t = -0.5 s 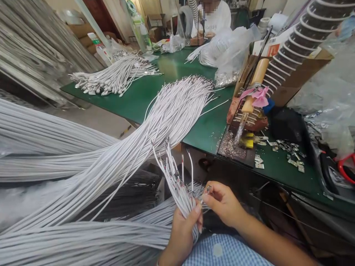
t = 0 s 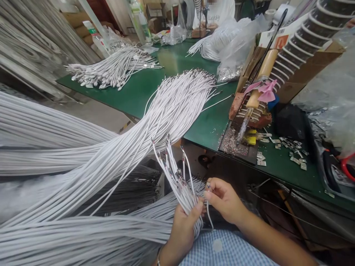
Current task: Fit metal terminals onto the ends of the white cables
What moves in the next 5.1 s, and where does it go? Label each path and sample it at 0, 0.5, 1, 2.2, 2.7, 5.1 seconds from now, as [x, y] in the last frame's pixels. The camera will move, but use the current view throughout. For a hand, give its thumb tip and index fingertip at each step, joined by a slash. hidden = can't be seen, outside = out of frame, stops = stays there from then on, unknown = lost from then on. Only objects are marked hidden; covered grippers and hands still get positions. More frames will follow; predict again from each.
left hand: [201, 202]/[202, 200] [199, 202]/[201, 201] [200, 203]/[201, 201] [201, 205]/[202, 202] [207, 213]/[206, 213] unknown
right hand: [205, 194]/[212, 198] [207, 194]/[214, 200] [207, 195]/[213, 200] [199, 198]/[207, 200] [198, 173]/[200, 182] unknown

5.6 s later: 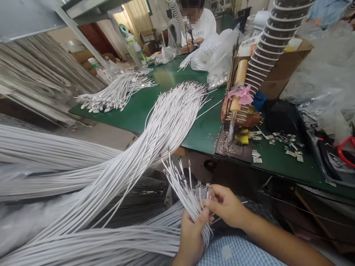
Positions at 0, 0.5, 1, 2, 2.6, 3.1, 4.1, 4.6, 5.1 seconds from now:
bunch of white cables with metal terminals: [190, 201] [192, 202] [193, 200] [193, 200] [192, 200] [193, 200] [193, 201] [193, 199] [196, 194]
right hand: [204, 202]/[210, 203] [206, 198]/[214, 201] [205, 195]/[215, 202] [202, 197]/[208, 202] [204, 191]/[210, 196] [204, 190]/[206, 199] [209, 191]/[211, 199] [204, 198]/[211, 202] [203, 190]/[205, 192]

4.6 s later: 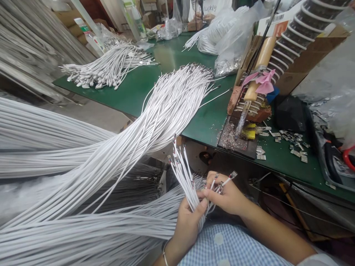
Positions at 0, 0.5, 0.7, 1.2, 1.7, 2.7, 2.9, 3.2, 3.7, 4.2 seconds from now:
bunch of white cables with metal terminals: [190, 191] [193, 185] [195, 185] [195, 185] [189, 174] [208, 169] [208, 167] [205, 165] [205, 152] [210, 139]
small bunch of white cables with plugs: [219, 186] [218, 183] [219, 182] [220, 182] [231, 183] hidden hidden hidden hidden hidden
thin solder wire: hidden hidden hidden hidden hidden [233, 172] [233, 177] [232, 179] [240, 161] [241, 151]
left hand: [204, 201]/[204, 193] [199, 195]/[204, 197] [202, 198]/[204, 199] [202, 197]/[204, 200] [204, 181]/[199, 186] [221, 175]/[219, 178] [223, 173]/[219, 177] [222, 171]/[217, 173] [221, 156]/[218, 161] [226, 144]/[221, 149]
right hand: [203, 191]/[210, 195] [202, 182]/[203, 184] [203, 182]/[208, 188] [204, 182]/[208, 187] [253, 181]/[252, 179] [233, 171]/[231, 171] [236, 176]/[235, 176] [235, 178]/[234, 174] [244, 165]/[244, 167] [244, 158]/[243, 160]

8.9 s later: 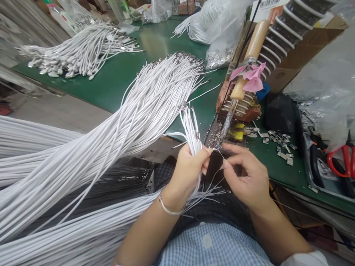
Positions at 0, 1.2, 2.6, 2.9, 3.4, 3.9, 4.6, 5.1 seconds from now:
bunch of white cables with metal terminals: [194, 142] [187, 190] [178, 188] [179, 190] [185, 172] [191, 149] [193, 145] [192, 145]
thin solder wire: [224, 159] [202, 194] [200, 188] [202, 183] [223, 173] [226, 156] [227, 152] [226, 153]
left hand: [212, 150]/[206, 156] [196, 201]/[198, 192] [184, 195]/[186, 195] [193, 196]/[198, 196] [203, 182]/[199, 187] [210, 155]/[206, 160] [211, 151]/[209, 155] [211, 149]/[207, 154]
right hand: [226, 164]/[227, 168] [203, 193]/[205, 199] [201, 188]/[208, 197] [203, 184]/[209, 194] [226, 175]/[227, 179] [228, 161]/[229, 164] [229, 157]/[231, 160] [227, 158]/[229, 159]

